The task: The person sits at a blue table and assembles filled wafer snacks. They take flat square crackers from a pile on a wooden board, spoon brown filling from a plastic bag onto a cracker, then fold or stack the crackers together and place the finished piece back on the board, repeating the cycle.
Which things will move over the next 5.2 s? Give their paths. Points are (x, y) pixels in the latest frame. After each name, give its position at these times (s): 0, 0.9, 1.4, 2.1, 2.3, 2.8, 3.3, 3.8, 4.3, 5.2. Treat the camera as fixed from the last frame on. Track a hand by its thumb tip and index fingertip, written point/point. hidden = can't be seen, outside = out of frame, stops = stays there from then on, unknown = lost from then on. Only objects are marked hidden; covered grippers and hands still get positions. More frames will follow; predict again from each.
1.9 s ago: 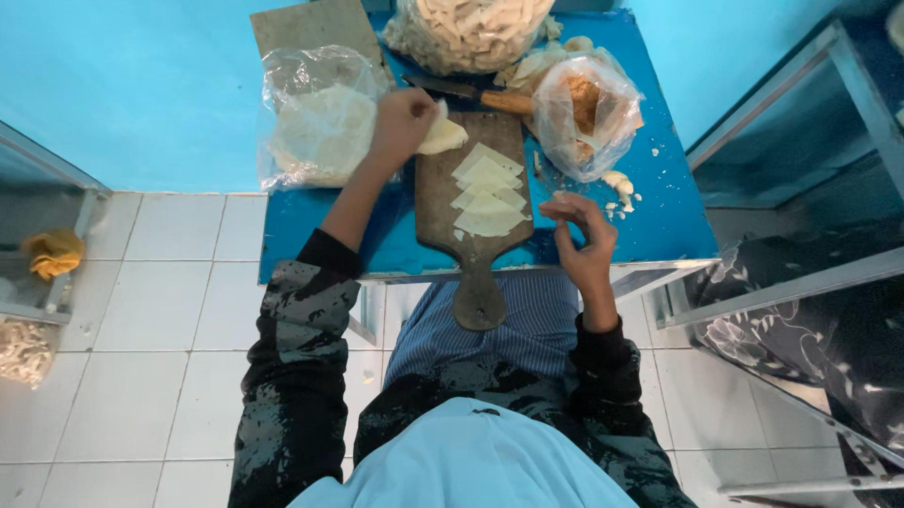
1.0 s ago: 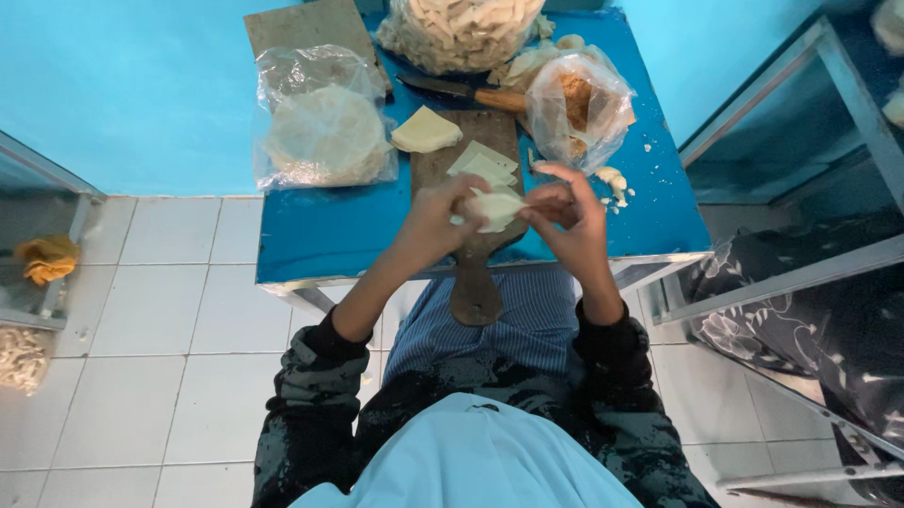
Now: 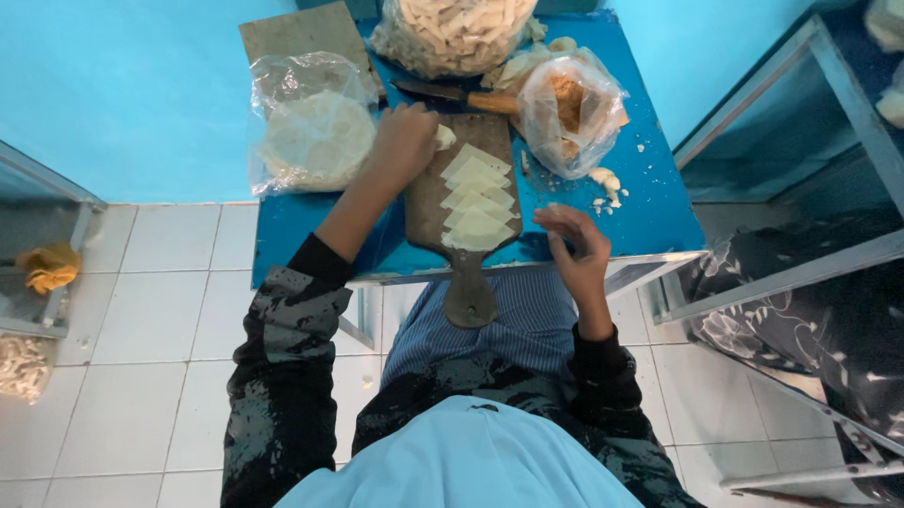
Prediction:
thin pale triangular pastry wrapper: hidden (406, 99) (494, 225) (505, 229) (526, 228) (486, 246) (482, 267) (478, 249) (477, 247) (474, 243)
thin pale triangular pastry wrapper: hidden (405, 96) (490, 226) (477, 229) (424, 223) (444, 252) (454, 257) (461, 258) (468, 260) (476, 254)
left hand: (439, 143)/(435, 131) (407, 72)/(403, 73) (481, 217)/(485, 212) (450, 225)/(452, 219) (395, 219)/(404, 214) (459, 240)/(471, 246) (478, 252)/(482, 252) (465, 249)/(455, 227) (479, 278)/(459, 211) (456, 255)/(458, 249)
right hand: (550, 234)/(551, 207) (549, 234)/(550, 208) (502, 236)/(525, 201) (539, 232)/(557, 207) (557, 225)/(570, 204) (507, 252)/(521, 231) (494, 267)/(496, 218) (487, 242)/(505, 203) (478, 268)/(488, 227) (496, 256)/(496, 246)

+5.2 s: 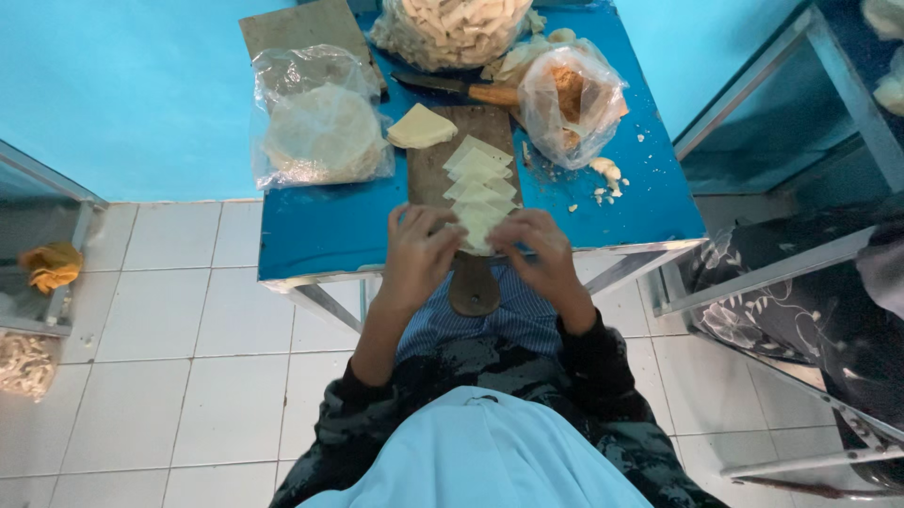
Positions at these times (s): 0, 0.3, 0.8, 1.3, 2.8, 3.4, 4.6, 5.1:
left hand: (458, 240)/(460, 233) (449, 258)/(456, 248) (427, 255)/(441, 239) (417, 253)/(431, 239) (439, 264)/(459, 246) stops
right hand: (497, 241)/(497, 230) (509, 261)/(500, 244) (621, 195)/(604, 168) (613, 180)/(602, 168) (504, 240)/(473, 219) (504, 234)/(475, 208) (498, 208)/(469, 181) (499, 206)/(471, 182)

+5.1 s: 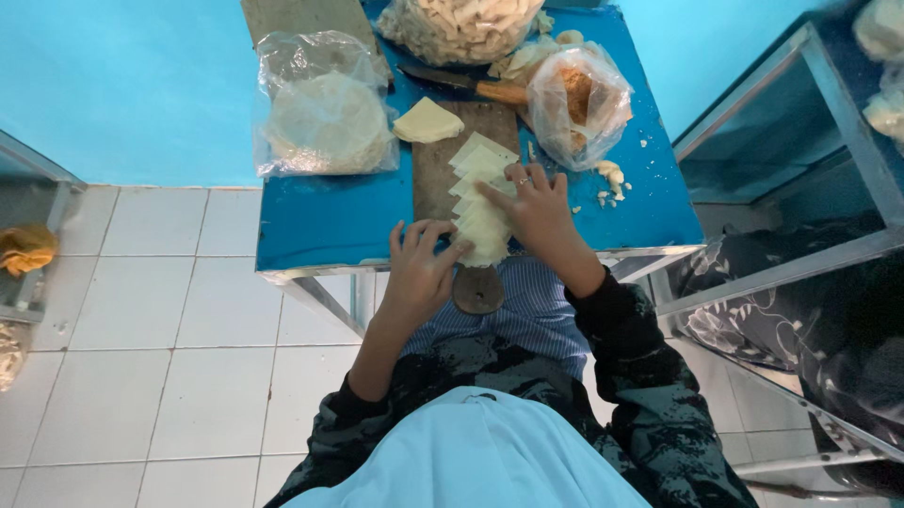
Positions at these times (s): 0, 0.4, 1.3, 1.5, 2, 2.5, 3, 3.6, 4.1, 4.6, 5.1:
right hand: (509, 205)/(483, 180) (625, 193)/(608, 178) (514, 205)/(484, 185) (514, 196)/(488, 178) (515, 186)/(487, 163) (611, 175)/(589, 151) (613, 189)/(595, 168) (511, 175)/(487, 148) (506, 170)/(484, 142) (511, 175)/(491, 150) (583, 135)/(592, 105)

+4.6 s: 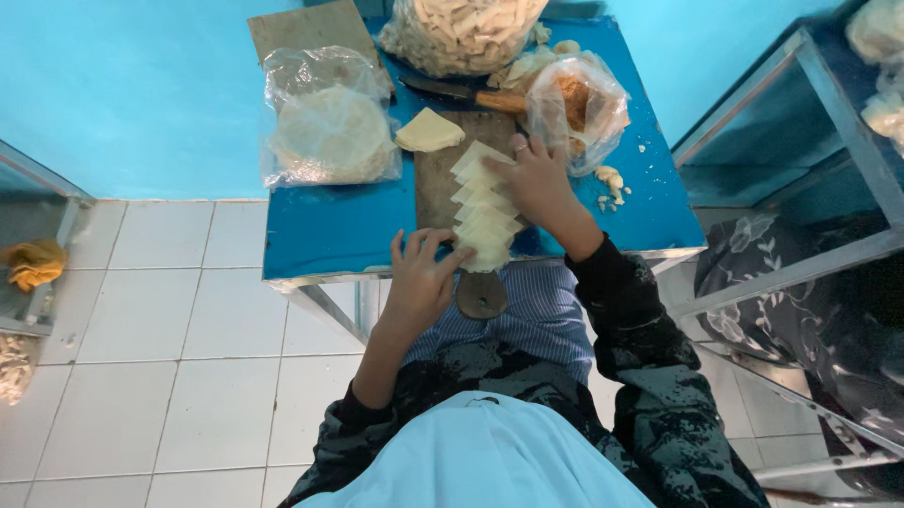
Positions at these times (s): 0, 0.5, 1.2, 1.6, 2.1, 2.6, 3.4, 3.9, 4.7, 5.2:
small white plastic spoon: hidden hidden (581, 128) (593, 131) (608, 122) (607, 126) (610, 124) (610, 123) (507, 234) (503, 245)
left hand: (448, 273)/(471, 252) (451, 272)/(471, 254) (454, 278)/(474, 254) (451, 266)/(454, 238) (465, 258)/(451, 253) (464, 254)/(454, 241) (461, 255)/(455, 238) (463, 257)/(456, 239) (460, 254)/(455, 236) (459, 253)/(447, 233)
right hand: (511, 180)/(491, 155) (580, 140)/(588, 110) (591, 124)/(589, 88) (616, 119)/(629, 84) (651, 119)/(673, 86) (650, 124)/(671, 94) (652, 123)/(673, 94) (652, 123)/(673, 92) (548, 230)/(566, 195) (544, 247)/(568, 213)

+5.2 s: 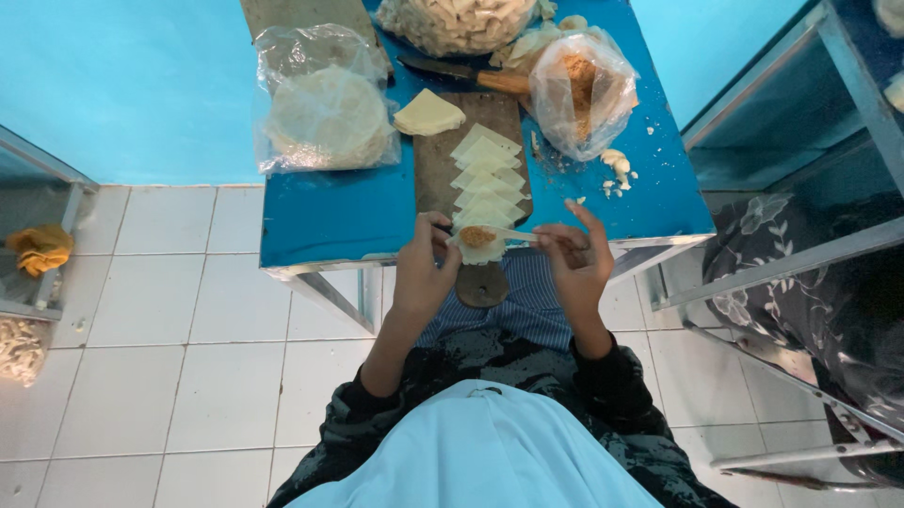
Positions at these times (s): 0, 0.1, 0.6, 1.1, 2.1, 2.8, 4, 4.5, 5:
left hand: (456, 243)/(444, 222) (456, 242)/(443, 221) (456, 242)/(442, 220) (458, 243)/(443, 222) (456, 242)/(444, 222) (472, 245)/(460, 224) (467, 273)/(466, 230) (468, 252)/(471, 223) (469, 241)/(471, 207)
right hand: (546, 237)/(570, 201) (543, 240)/(568, 204) (546, 245)/(573, 214) (543, 243)/(569, 212) (500, 254)/(520, 216) (492, 246)/(524, 208) (488, 252)/(491, 223) (490, 252)/(493, 220) (485, 239)/(485, 170)

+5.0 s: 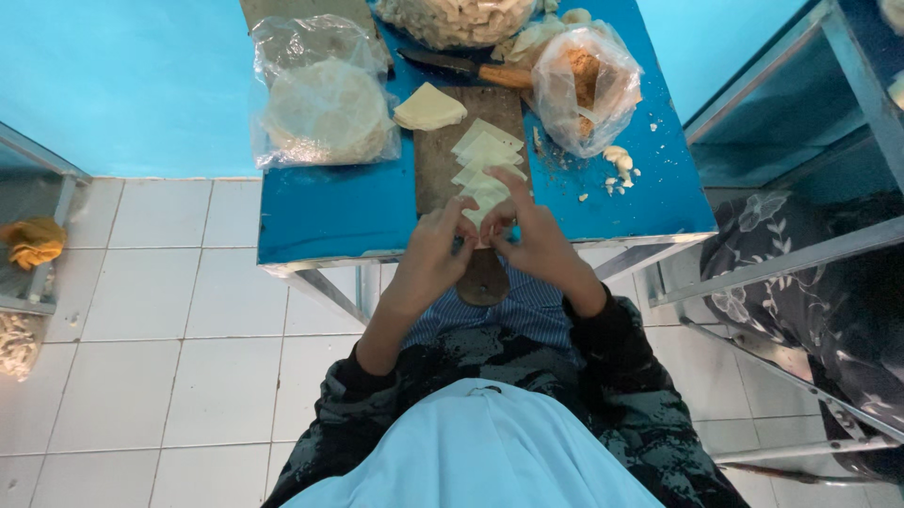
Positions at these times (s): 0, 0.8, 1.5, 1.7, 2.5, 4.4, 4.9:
left hand: (472, 241)/(475, 207) (473, 243)/(477, 234) (467, 233)/(467, 223) (468, 231)/(465, 215) (466, 230)/(467, 215) (462, 211)/(447, 192) (477, 224)/(463, 210)
right hand: (489, 239)/(489, 170) (487, 239)/(497, 185) (488, 234)/(483, 190) (481, 242)/(486, 197) (482, 225)/(469, 189) unknown

